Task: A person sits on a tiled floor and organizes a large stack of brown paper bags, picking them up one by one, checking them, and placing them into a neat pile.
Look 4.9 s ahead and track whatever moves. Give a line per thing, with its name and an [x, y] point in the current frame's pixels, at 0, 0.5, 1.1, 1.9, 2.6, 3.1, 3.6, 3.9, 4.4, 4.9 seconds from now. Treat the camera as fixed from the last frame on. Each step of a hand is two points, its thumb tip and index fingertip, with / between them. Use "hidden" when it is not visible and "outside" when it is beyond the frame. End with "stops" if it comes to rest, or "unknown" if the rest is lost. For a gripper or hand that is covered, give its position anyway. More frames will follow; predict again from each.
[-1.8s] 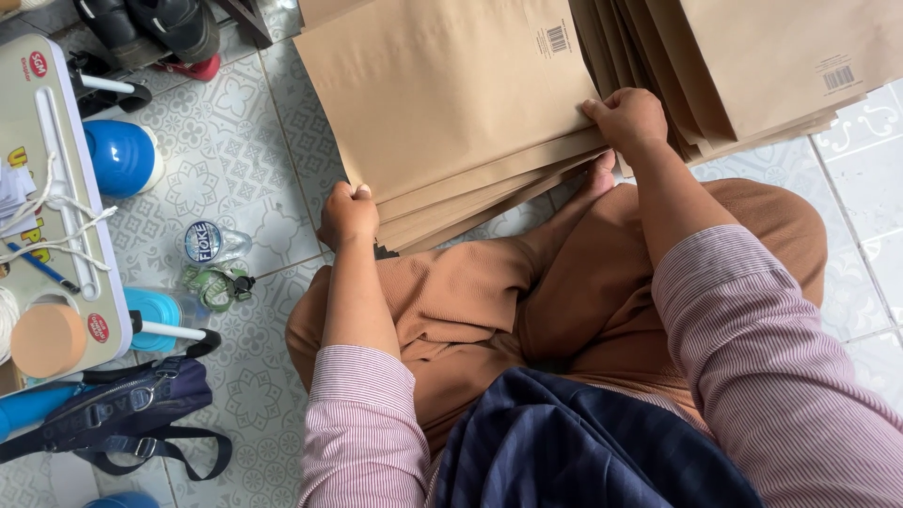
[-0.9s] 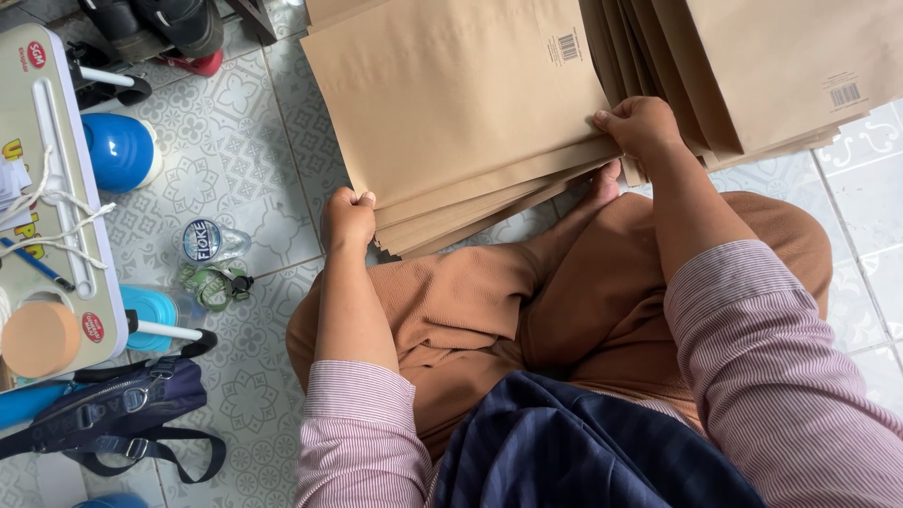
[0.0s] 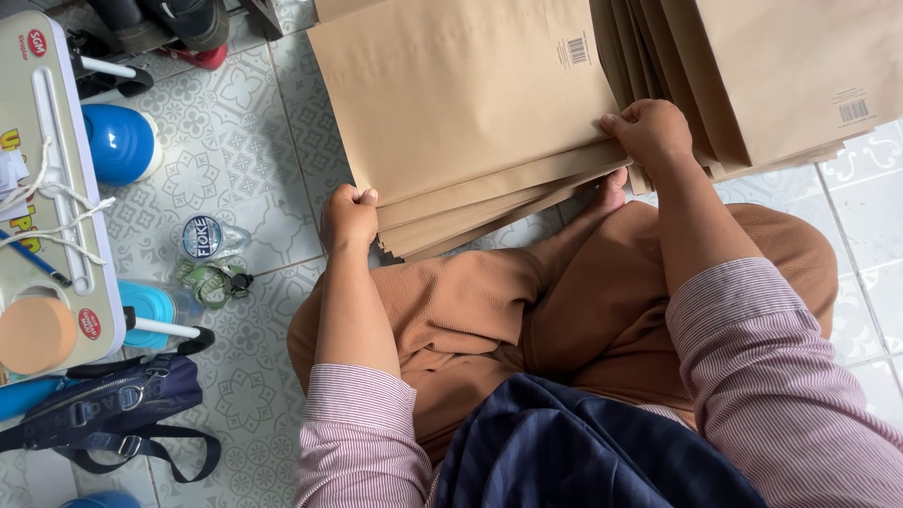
left hand: [373, 196]/[369, 204] [371, 195]/[366, 202] [373, 198]/[367, 205] [374, 199]/[365, 204] [367, 196]/[360, 202] [355, 189]/[356, 203] [363, 197]/[362, 209] stops
right hand: [608, 123]/[617, 131] [607, 121]/[613, 130] [605, 124]/[613, 130] [609, 120]/[614, 129] [609, 116]/[616, 128] [605, 124]/[612, 135] [602, 128]/[611, 135] [600, 114]/[596, 115] [564, 128]/[572, 96] [564, 128]/[574, 94]

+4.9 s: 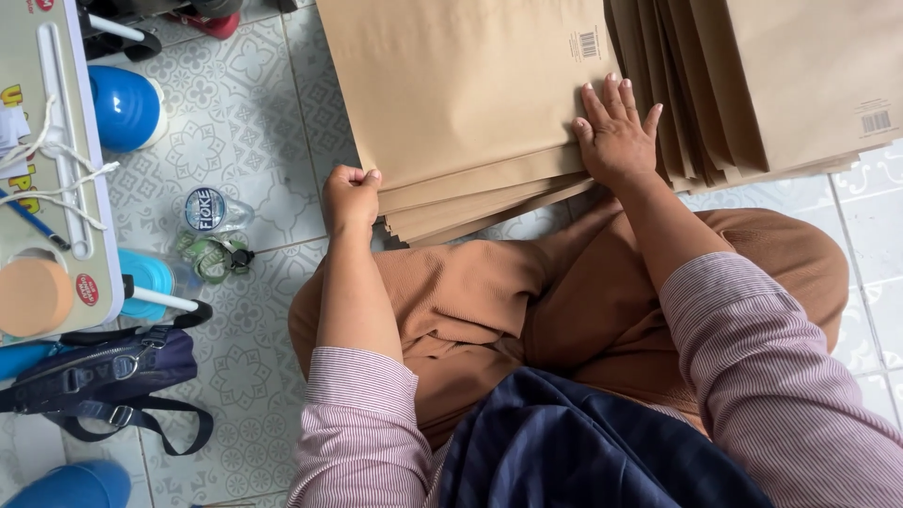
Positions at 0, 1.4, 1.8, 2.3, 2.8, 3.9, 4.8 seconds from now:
left hand: [373, 174]/[368, 183] [370, 172]/[349, 149] [383, 178]/[381, 142] [467, 157]/[447, 131] [479, 157]/[449, 122] stops
right hand: [577, 120]/[589, 87] [581, 119]/[592, 93] [573, 123]/[587, 95] [532, 139]/[534, 102] [497, 153]/[506, 115] [608, 117]/[615, 82] [580, 127]/[583, 87]

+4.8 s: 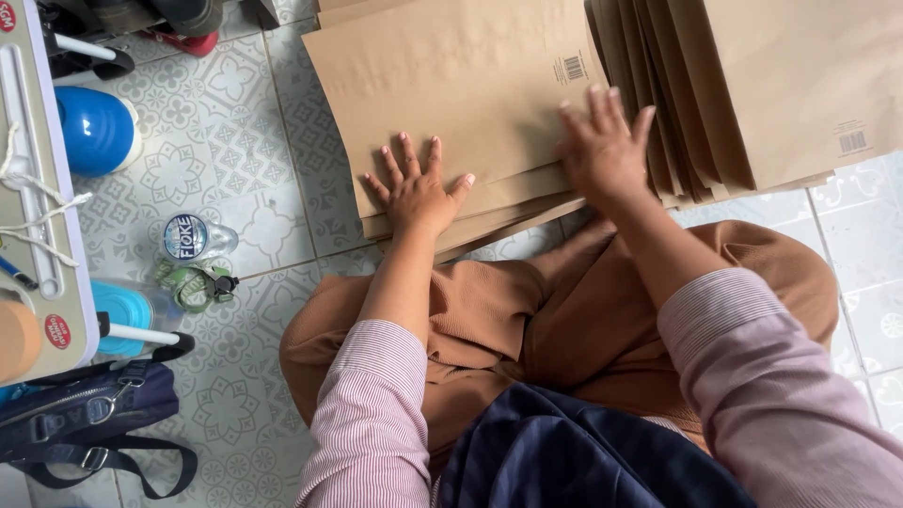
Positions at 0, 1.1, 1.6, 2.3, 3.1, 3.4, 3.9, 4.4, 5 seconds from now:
brown paper bag: [460, 102] [459, 95] [459, 94] [469, 82] [487, 46] [494, 49] [482, 71] [479, 77] [467, 64]
left hand: [470, 174]/[431, 139] [399, 156]/[340, 148] [359, 158]/[330, 153] [321, 138]/[309, 130] [372, 167]/[356, 158] [389, 184]/[352, 167] [363, 184]/[342, 176] [356, 175]/[345, 170] [461, 151]/[394, 153]
right hand: [565, 143]/[566, 104] [576, 139]/[583, 106] [567, 143]/[567, 118] [534, 166]/[518, 129] [548, 127]/[540, 108] [548, 130]/[539, 113] [523, 152]/[519, 132] [526, 162]/[518, 141] [499, 172]/[496, 152]

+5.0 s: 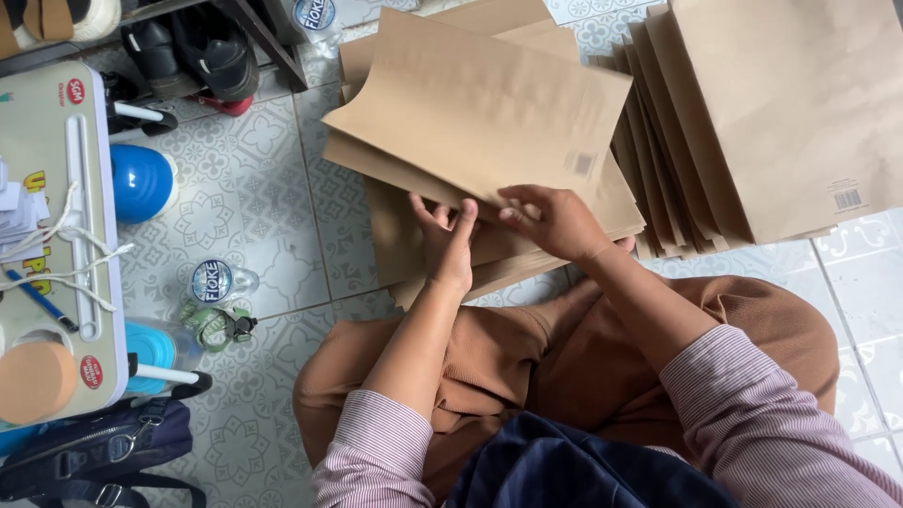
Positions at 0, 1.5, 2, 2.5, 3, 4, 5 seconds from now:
brown paper bag: [480, 119] [467, 131] [684, 46] [784, 81] [765, 86] stops
brown paper bag: [409, 226] [409, 226] [409, 226] [409, 226] [409, 226] [409, 226] [356, 216]
left hand: [474, 195]/[411, 195] [427, 201]/[393, 184] [600, 163]/[580, 128] [724, 162]/[673, 129] [701, 170]/[654, 144] [370, 200]/[348, 195] [374, 201]/[363, 204]
right hand: [508, 214]/[506, 196] [594, 162]/[600, 151] [854, 114]/[856, 99] outside [876, 145]/outside [552, 171]/[556, 149] [563, 158]/[593, 130]

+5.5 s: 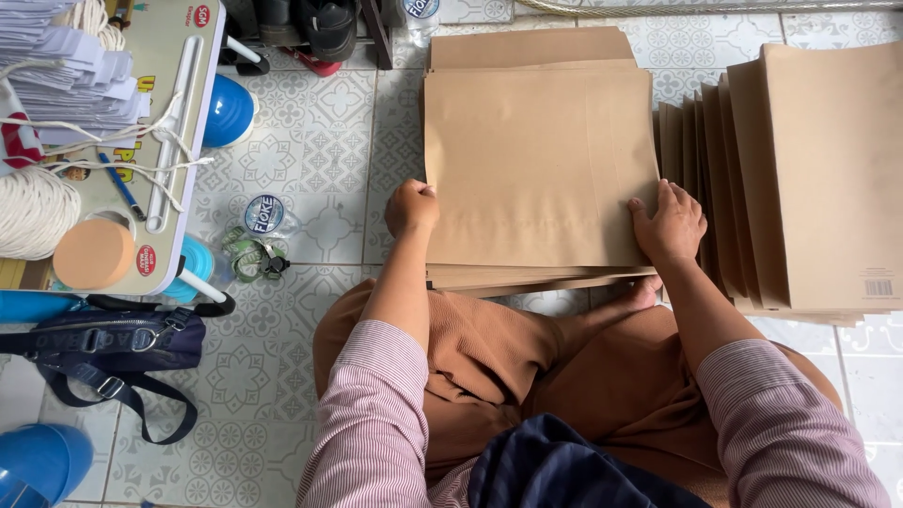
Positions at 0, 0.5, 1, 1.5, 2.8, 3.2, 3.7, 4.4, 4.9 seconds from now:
brown paper bag: [540, 168] [533, 166] [545, 151] [556, 155] [550, 128] [555, 149] stops
left hand: [431, 192]/[427, 194] [416, 163]/[423, 164] [429, 176]/[417, 165] [434, 178]/[434, 178] [426, 179]/[417, 166] [435, 211]/[428, 171] [430, 193]/[422, 181] [429, 178]/[430, 188] [429, 179]/[431, 187]
right hand: [631, 200]/[663, 183] [635, 190]/[662, 177] [657, 185]/[671, 180] [694, 169]/[694, 171] [659, 198]/[671, 177] [672, 205]/[671, 193] [668, 196]/[677, 197] [680, 180]/[675, 189] [674, 183]/[673, 187]

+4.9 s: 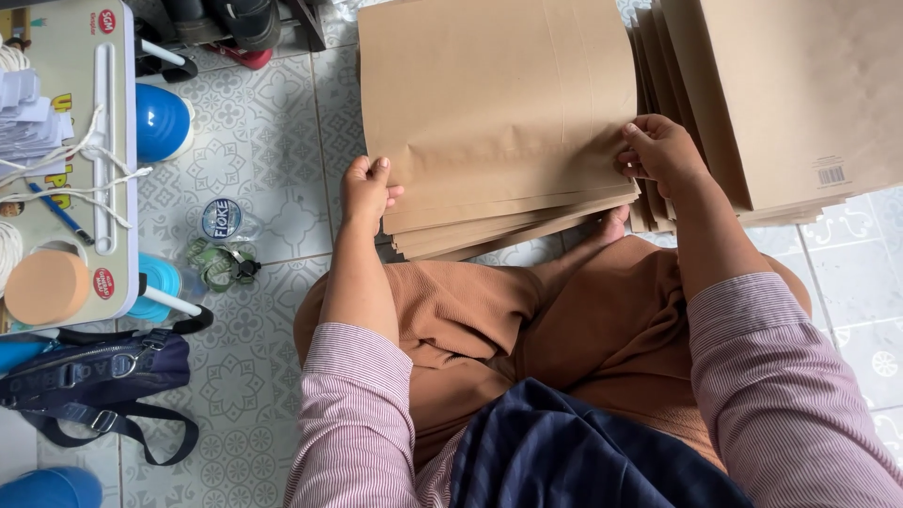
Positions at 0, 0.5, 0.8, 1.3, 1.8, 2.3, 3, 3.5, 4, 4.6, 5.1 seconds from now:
brown paper bag: [498, 102] [495, 99] [497, 93] [494, 80] [491, 84] [492, 97] [491, 94] [498, 106] [496, 107] [495, 105] [500, 94]
left hand: [379, 159]/[383, 168] [378, 159]/[382, 166] [376, 159]/[379, 165] [385, 159]/[385, 169] [396, 180]/[382, 187] [396, 185]/[382, 189] [478, 181]/[484, 170] [515, 195]/[522, 175] [516, 192]/[518, 174] [507, 194]/[518, 175] [515, 212]/[517, 170]
right hand: [628, 123]/[629, 128] [641, 111]/[638, 123] [634, 116]/[634, 129] [625, 121]/[631, 141] [605, 146]/[620, 157] [602, 162]/[620, 168] [600, 168]/[621, 167] [537, 192]/[536, 156] [525, 194]/[528, 166] [540, 194]/[561, 156] [542, 179]/[565, 143]

